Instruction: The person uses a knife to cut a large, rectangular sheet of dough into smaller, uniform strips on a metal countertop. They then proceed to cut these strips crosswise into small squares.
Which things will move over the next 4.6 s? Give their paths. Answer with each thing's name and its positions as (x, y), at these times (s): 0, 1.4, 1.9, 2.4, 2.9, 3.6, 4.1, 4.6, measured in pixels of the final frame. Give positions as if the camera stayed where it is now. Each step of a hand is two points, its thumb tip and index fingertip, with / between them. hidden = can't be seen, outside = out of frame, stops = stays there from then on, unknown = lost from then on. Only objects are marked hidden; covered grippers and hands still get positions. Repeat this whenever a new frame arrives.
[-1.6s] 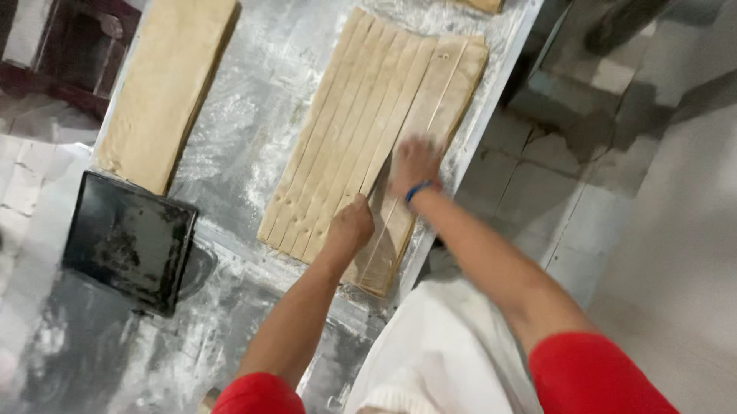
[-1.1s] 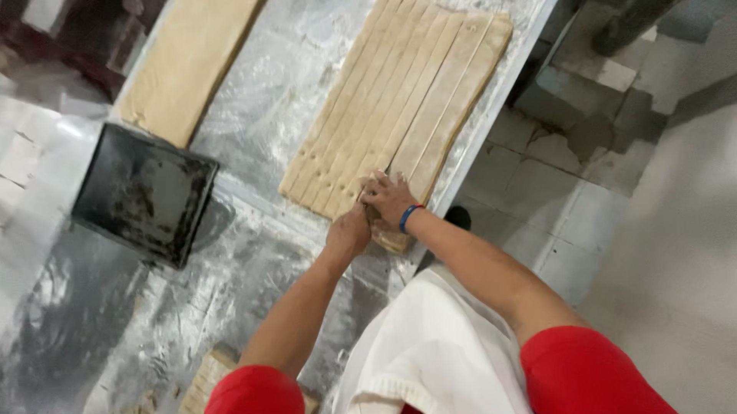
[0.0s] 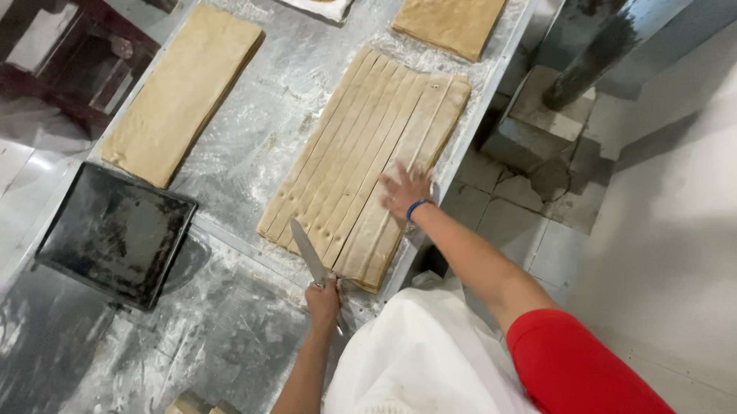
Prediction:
kitchen knife: (311, 260) (319, 254) (319, 252) (319, 250) (320, 253) (336, 241) (419, 104) (441, 68)
long clear plastic ruler: (397, 182) (398, 187) (398, 182) (397, 184) (393, 186) (400, 186) (409, 169) (423, 154)
left hand: (333, 274)/(337, 288) (336, 272)/(339, 281) (333, 271)/(336, 280) (332, 273)/(333, 277) (332, 276)/(334, 281) (340, 263)/(333, 262) (413, 122)/(405, 120) (436, 81)/(430, 84)
right hand: (380, 200)/(381, 174) (403, 182)/(408, 148) (402, 182)/(407, 147) (402, 186)/(409, 149) (401, 187)/(408, 151) (401, 188)/(422, 142) (402, 181)/(427, 130) (405, 162)/(433, 113)

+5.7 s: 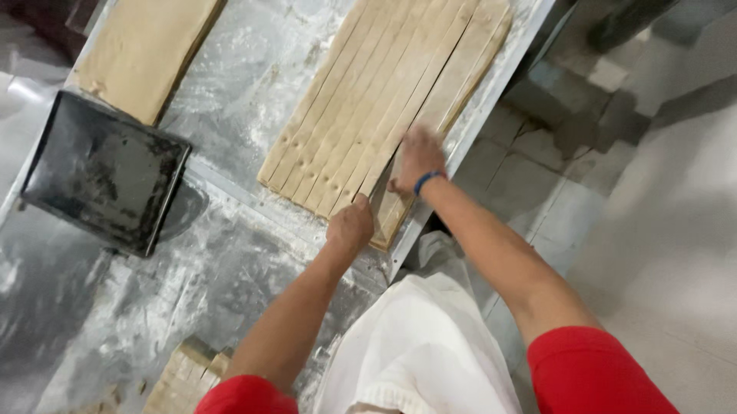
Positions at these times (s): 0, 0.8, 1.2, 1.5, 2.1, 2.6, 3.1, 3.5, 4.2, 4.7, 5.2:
kitchen knife: (378, 192) (314, 248) (348, 203) (357, 207) (365, 204) (372, 192) (459, 116) (454, 125) (445, 144) (417, 199) (382, 245)
long clear plastic ruler: (428, 122) (443, 109) (425, 117) (426, 126) (438, 127) (437, 120) (410, 131) (396, 141) (400, 145) (409, 131) (413, 127)
left hand: (363, 213)/(360, 210) (321, 277)/(319, 277) (359, 225)/(357, 225) (373, 228)/(374, 240) (380, 227)/(382, 236) (382, 228)/(370, 217) (467, 138)/(461, 129) (491, 78)/(484, 72) (439, 159)/(428, 159) (412, 220)/(401, 218) (372, 271)/(362, 266)
right hand: (391, 186)/(397, 149) (394, 180)/(399, 147) (420, 149)/(420, 118) (434, 137)/(436, 105) (444, 136)/(450, 98) (448, 121)/(460, 78) (456, 74)/(466, 51) (445, 67)/(469, 49) (439, 87)/(462, 63) (415, 159)/(446, 100) (396, 192)/(421, 141)

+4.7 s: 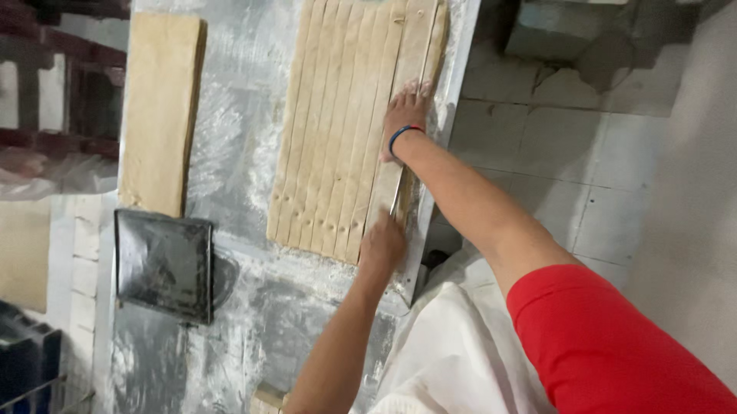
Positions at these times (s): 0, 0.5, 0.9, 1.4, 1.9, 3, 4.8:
kitchen knife: (395, 200) (377, 251) (373, 267) (379, 319) (335, 299) (347, 209) hidden
long thin strip of dough trimming: (423, 124) (423, 124) (406, 158) (403, 152) (408, 155) (437, 54) outside
left hand: (396, 221)/(387, 222) (374, 277)/(366, 275) (370, 298)/(363, 291) (368, 344)/(360, 341) (350, 335)/(345, 335) (383, 228)/(382, 237) unknown
right hand: (389, 162)/(398, 99) (378, 199)/(385, 146) (379, 274)/(382, 253) (387, 273)/(382, 248) (391, 256)/(387, 245) (443, 47)/(439, 40) outside

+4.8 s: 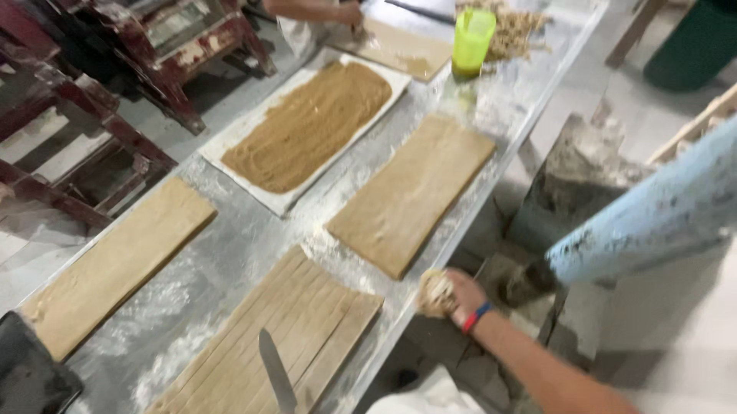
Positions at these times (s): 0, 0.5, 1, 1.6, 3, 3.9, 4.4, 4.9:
kitchen knife: hidden hidden hidden outside outside outside outside (320, 385)
long clear plastic ruler: (332, 361) (332, 361) (332, 361) (332, 361) outside outside outside outside
right hand: (447, 269)/(437, 274) (464, 159)/(459, 162) (405, 329)/(400, 340) outside outside outside/(355, 413) outside/(355, 410) outside/(351, 391)

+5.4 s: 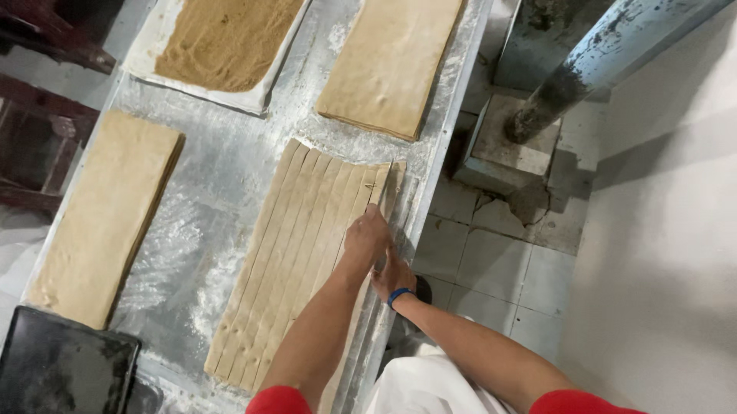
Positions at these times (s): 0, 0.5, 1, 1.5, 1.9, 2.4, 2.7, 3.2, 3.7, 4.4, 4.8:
kitchen knife: (383, 198) (377, 227) (347, 331) (339, 358) outside outside outside outside outside outside (225, 396)
long clear plastic ruler: (371, 301) (379, 298) (375, 309) (363, 339) (366, 346) (368, 358) (363, 372) (355, 353) (366, 355) (375, 369) (272, 297)
left hand: (385, 233)/(373, 221) (372, 258)/(363, 251) (338, 362)/(330, 353) (339, 387)/(328, 379) outside outside outside outside outside outside outside
right hand: (374, 271)/(391, 237) (373, 247)/(390, 238) (353, 336)/(371, 294) (349, 390)/(341, 373) outside/(356, 372) outside outside (351, 388)/(360, 365) (352, 326)/(365, 305) (396, 290)/(394, 302) (332, 313)/(316, 289)

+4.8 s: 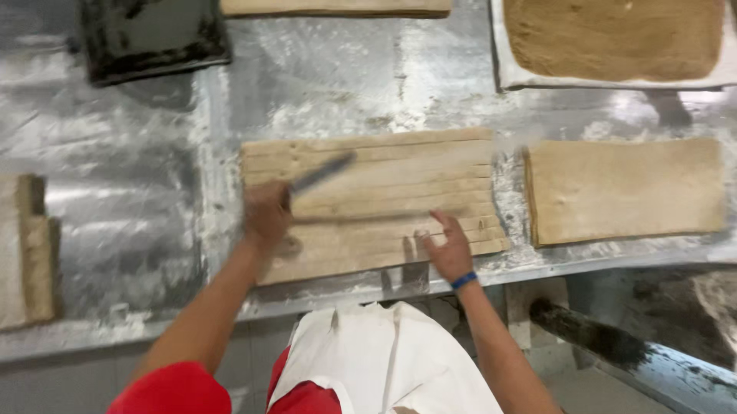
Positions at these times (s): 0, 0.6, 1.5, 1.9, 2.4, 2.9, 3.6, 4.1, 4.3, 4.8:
kitchen knife: (309, 181) (300, 101) (385, 256) (395, 296) (304, 372) outside (186, 407) (215, 381) (231, 357) (243, 356)
long clear plastic ruler: (397, 175) (340, 110) (485, 219) (491, 245) (361, 260) (166, 333) (201, 268) (228, 246) (251, 251) (265, 261)
left hand: (283, 198)/(286, 197) (276, 111)/(282, 106) (385, 288)/(379, 290) (399, 328)/(393, 330) (324, 395)/(319, 392) outside (235, 409)/(231, 408) (255, 384)/(259, 387) (268, 369)/(272, 370) (274, 371)/(279, 372)
right hand: (423, 237)/(430, 212) (379, 212)/(391, 181) (518, 193)/(502, 184) (603, 144)/(590, 130) (380, 273)/(371, 254) (269, 312)/(252, 282) (268, 141)/(268, 127) (262, 161)/(255, 136) (273, 217)/(268, 189) (254, 254)/(248, 200)

